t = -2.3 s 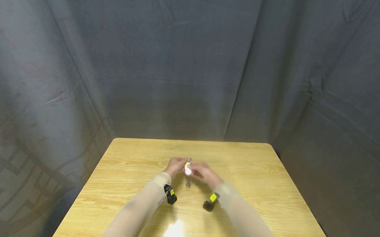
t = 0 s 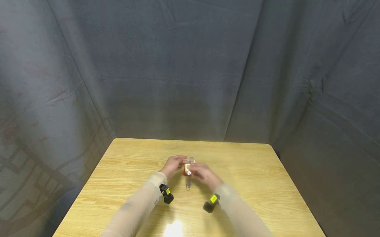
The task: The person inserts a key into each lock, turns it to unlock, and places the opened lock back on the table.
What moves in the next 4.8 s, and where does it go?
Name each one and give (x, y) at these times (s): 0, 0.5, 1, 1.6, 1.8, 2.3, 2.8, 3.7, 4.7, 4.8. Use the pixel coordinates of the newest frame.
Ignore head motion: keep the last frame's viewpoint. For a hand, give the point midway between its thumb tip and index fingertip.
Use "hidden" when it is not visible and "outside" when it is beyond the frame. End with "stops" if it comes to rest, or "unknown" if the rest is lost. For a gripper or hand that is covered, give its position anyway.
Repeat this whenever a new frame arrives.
brass padlock: (188, 167) (189, 167) (188, 167) (185, 169) (183, 169) (181, 170) (181, 167) (178, 172) (177, 176) (177, 176)
left hand: (186, 159) (171, 160) (162, 167) stops
right hand: (189, 168) (191, 168) (190, 169) (185, 172) (183, 171) (180, 174) (182, 170) (180, 176) (178, 181) (178, 181)

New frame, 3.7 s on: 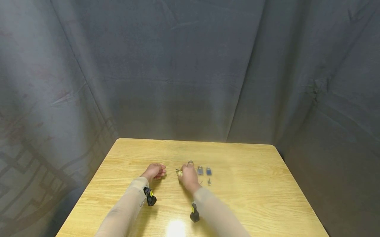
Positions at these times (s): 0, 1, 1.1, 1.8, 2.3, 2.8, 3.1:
right hand: (182, 176) (180, 181) (180, 181) (183, 185) (182, 179) (186, 177) unknown

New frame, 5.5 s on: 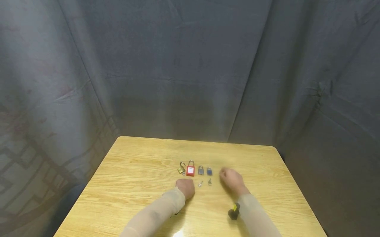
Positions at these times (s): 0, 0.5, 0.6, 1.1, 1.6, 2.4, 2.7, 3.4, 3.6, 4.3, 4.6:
large silver key with ring: hidden hidden (192, 187) (185, 165) (181, 165) stops
right hand: (223, 176) (222, 174) (222, 174) (222, 175) (222, 175) (222, 175) (223, 174) (222, 176) (221, 176) (196, 171) (194, 173)

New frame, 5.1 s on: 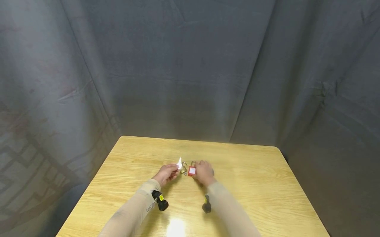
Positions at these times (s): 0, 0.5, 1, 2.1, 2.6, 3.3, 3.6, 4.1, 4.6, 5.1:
red padlock with white label: hidden (193, 169) (195, 166) (198, 162) stops

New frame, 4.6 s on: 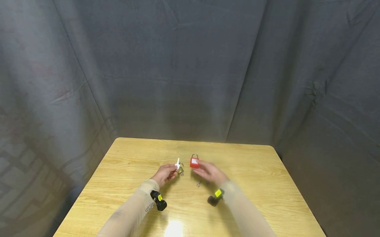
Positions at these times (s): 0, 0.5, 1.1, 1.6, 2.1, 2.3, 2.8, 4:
large silver key with ring: (178, 165) (179, 167) (188, 172) (192, 174) (192, 173) stops
left hand: (179, 169) (180, 170) (190, 178) (194, 178) (195, 177) (196, 177) (195, 176) (195, 170)

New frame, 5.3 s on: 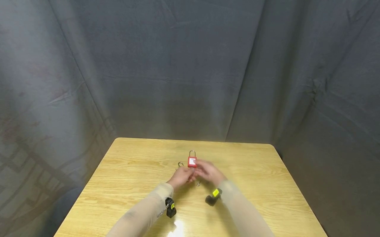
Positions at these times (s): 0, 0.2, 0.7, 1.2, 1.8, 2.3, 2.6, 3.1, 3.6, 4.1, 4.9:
red padlock with white label: (192, 161) (192, 161) (192, 162) (193, 162) (194, 164) (192, 165) (191, 166) (191, 167) stops
left hand: (197, 174) (195, 176) (193, 176) (195, 179) (187, 160) (191, 155) (192, 157) (191, 156) (189, 154) (188, 154) (188, 157)

